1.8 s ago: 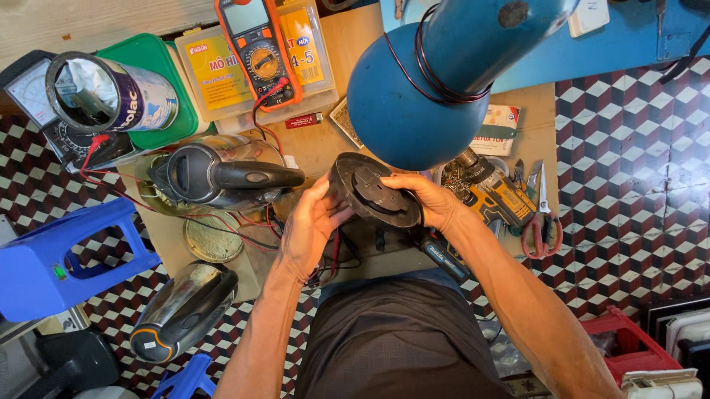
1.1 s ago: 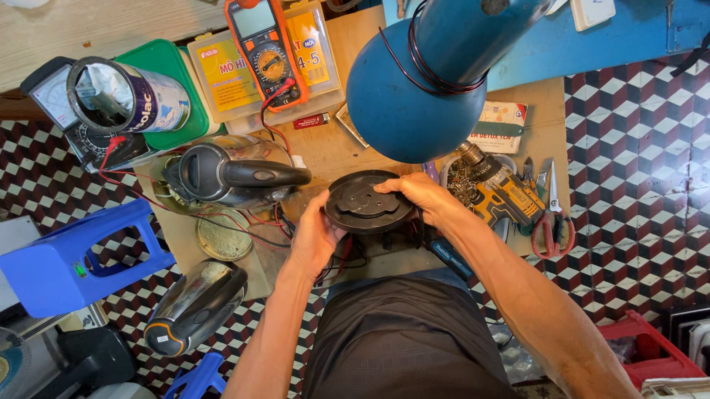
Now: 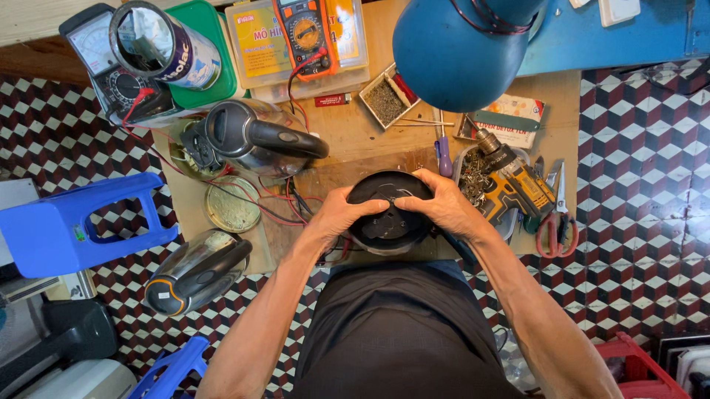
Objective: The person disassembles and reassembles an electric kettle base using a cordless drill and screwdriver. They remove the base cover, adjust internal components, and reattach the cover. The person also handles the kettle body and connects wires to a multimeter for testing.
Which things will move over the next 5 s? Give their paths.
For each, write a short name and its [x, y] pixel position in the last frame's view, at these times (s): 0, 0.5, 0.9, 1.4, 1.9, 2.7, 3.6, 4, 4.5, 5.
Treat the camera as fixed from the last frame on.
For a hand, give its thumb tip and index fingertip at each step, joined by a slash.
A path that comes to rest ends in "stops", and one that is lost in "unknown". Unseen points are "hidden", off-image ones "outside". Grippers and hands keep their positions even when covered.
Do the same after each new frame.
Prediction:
round black kettle base: [389, 212] [386, 238] [373, 194] [363, 160] [365, 155] [369, 153] [368, 163] stops
yellow and black cordless drill: [515, 185] [515, 185] [522, 184] [560, 252] [466, 211] [454, 190] [445, 185] [446, 201] [441, 197] [440, 195]
left hand: [383, 205]/[382, 197] [382, 234]/[379, 221] [370, 206]/[359, 197] [362, 171]/[352, 170] [361, 160]/[355, 156] [364, 160]/[357, 160] [364, 161]/[356, 156] [360, 158]/[354, 154] stops
right hand: [400, 201]/[401, 187] [417, 226]/[422, 206] [495, 200]/[495, 198] [521, 255]/[534, 242] [432, 227]/[437, 223] [414, 212]/[424, 208] [410, 205]/[421, 206] [410, 217]/[419, 215] [406, 212]/[413, 212] [406, 214]/[410, 209]

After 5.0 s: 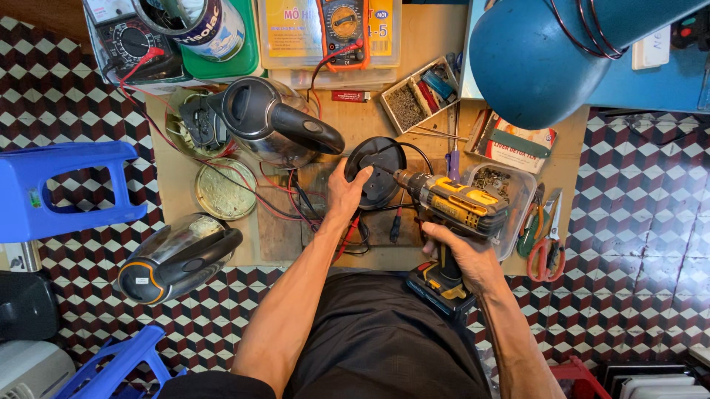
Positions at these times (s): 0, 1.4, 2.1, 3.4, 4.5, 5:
round black kettle base: [376, 172] [376, 173] [378, 174] [380, 176] [425, 186] [435, 188]
yellow and black cordless drill: [455, 211] [440, 216] [442, 218] [439, 261] [535, 223] [527, 220]
left hand: [370, 170]/[364, 163] [370, 168]/[367, 158] [373, 169]/[366, 158] [374, 183]/[367, 173] [406, 217]/[434, 213] [420, 220]/[440, 221]
right hand: [427, 227]/[429, 222] [425, 237]/[429, 219] [431, 239]/[435, 203] [443, 262]/[444, 227] [518, 220]/[505, 221] [489, 231]/[492, 232]

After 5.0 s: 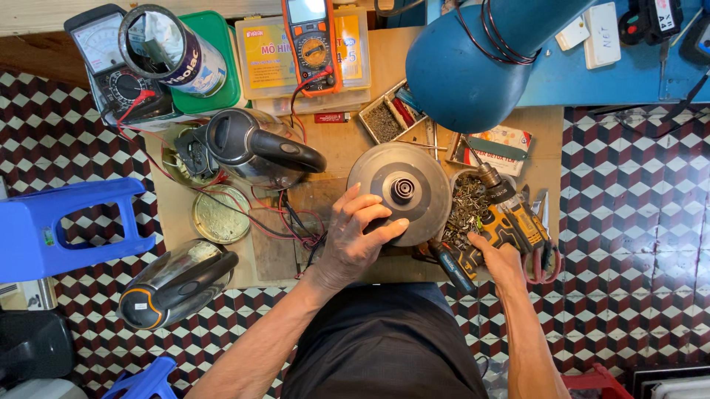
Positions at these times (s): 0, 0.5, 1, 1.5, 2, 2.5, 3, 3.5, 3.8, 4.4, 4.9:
round black kettle base: [399, 194] [410, 188] [403, 189] [400, 189] [398, 191] [396, 194] [396, 186] [377, 179] [375, 181] [377, 174] [357, 184]
left hand: [390, 226]/[405, 225] [370, 227]/[390, 206] [383, 194]/[382, 170] [382, 190]/[377, 172] [386, 179]/[387, 167] [385, 182]/[383, 163] [376, 183]/[364, 154] [359, 189]/[372, 189] [357, 185]/[364, 190] [356, 174]/[366, 175] [341, 199]/[346, 191]
right hand: [473, 235]/[478, 237] [435, 193]/[432, 173] [422, 197]/[431, 167] [415, 196]/[425, 165] [413, 196]/[420, 161] [412, 200]/[420, 165] [409, 204]/[413, 176] [383, 223]/[373, 188] [364, 227]/[359, 195] [486, 229]/[492, 221] [431, 176]/[439, 172]

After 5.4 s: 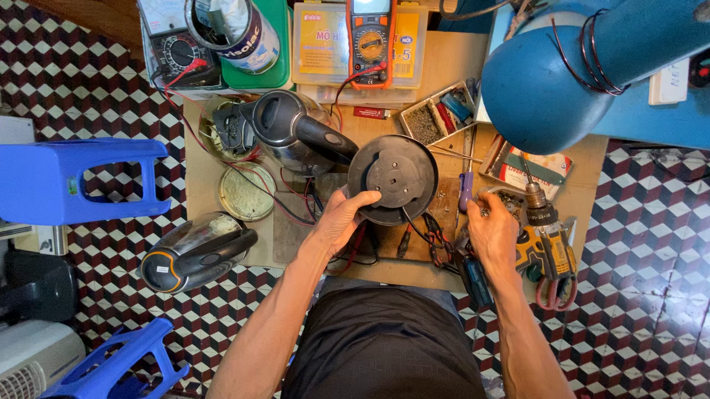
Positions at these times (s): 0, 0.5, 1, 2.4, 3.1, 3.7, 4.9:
round black kettle base: [393, 180] [394, 198] [434, 225] [427, 217] [401, 196] [394, 202] hidden
steel kettle with black lid and handle: [300, 133] [300, 133] [300, 133] [276, 124] [282, 186] [351, 196] [398, 205]
left hand: [375, 195]/[377, 179] [384, 214]/[388, 198] [360, 235]/[356, 213] [301, 134]/[303, 132] [261, 237]/[270, 234] [343, 233]/[332, 226] [388, 252]/[367, 247]
right hand: [472, 205]/[480, 200] [399, 258]/[407, 215] [457, 264]/[456, 245] [438, 235]/[441, 226] [420, 215]/[428, 193] [394, 206]/[408, 192] [440, 215]/[432, 209]

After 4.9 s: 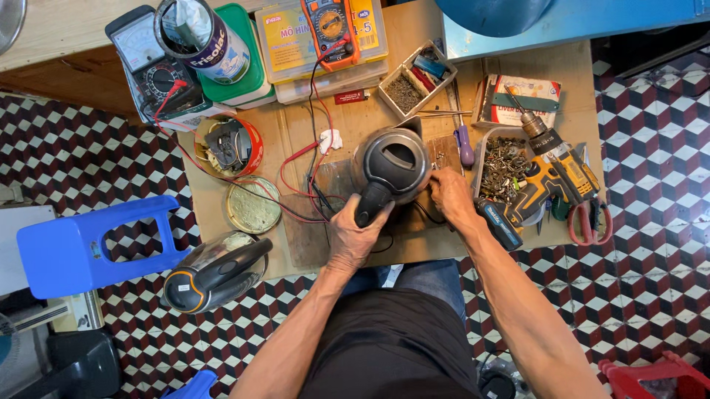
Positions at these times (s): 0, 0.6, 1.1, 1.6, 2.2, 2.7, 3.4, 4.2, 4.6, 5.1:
steel kettle with black lid and handle: [390, 168] [395, 162] [375, 168] [387, 177] [391, 177] [390, 177] [395, 168] [397, 177] [370, 186] [381, 166]
black power cord plug: hidden hidden hidden hidden hidden hidden [332, 277] [199, 385] [211, 286] [228, 222]
left hand: [390, 204]/[370, 208] [420, 205]/[402, 205] [368, 207]/[354, 189] [362, 192]/[363, 168] [360, 193]/[367, 172] [364, 190]/[367, 170] [347, 275]/[327, 273] [239, 332]/[226, 321] [233, 254]/[246, 244] [267, 221]/[281, 212]
right hand: [436, 182]/[427, 179] [446, 163]/[447, 152] [366, 195]/[375, 120] [359, 184]/[416, 153] [380, 209]/[374, 142] [364, 196]/[406, 151] [373, 191]/[419, 145] [366, 202]/[414, 142] [320, 194]/[342, 143] [273, 223]/[265, 204]

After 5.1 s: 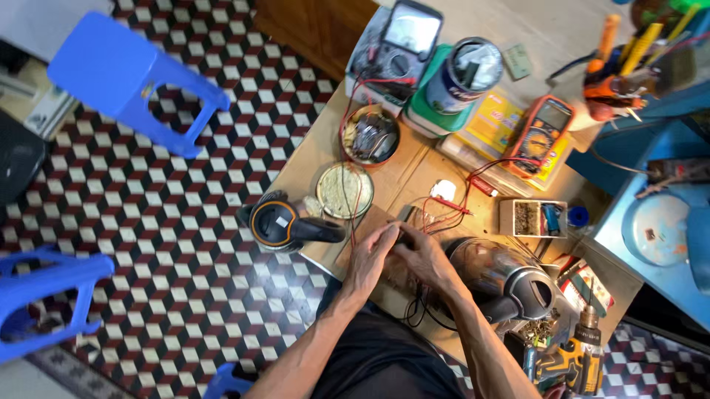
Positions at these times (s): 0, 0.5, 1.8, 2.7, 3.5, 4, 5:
black power cord plug: [397, 229] [385, 216] [385, 216] [399, 176] [558, 285] [568, 337] [551, 326]
red and black multimeter probes: hidden hidden [478, 244] [469, 274] outside [513, 344] [482, 335]
left hand: [386, 236]/[389, 233] [366, 269]/[356, 266] [368, 262]/[354, 244] [400, 185]/[387, 192] [478, 269]/[487, 267] [476, 302]/[486, 304] [478, 290]/[481, 289]
right hand: [394, 245]/[395, 223] [412, 237]/[427, 209] [445, 246]/[443, 234] [458, 271]/[448, 263] [561, 377]/[553, 366] [494, 326]/[496, 331] [482, 350]/[476, 335]

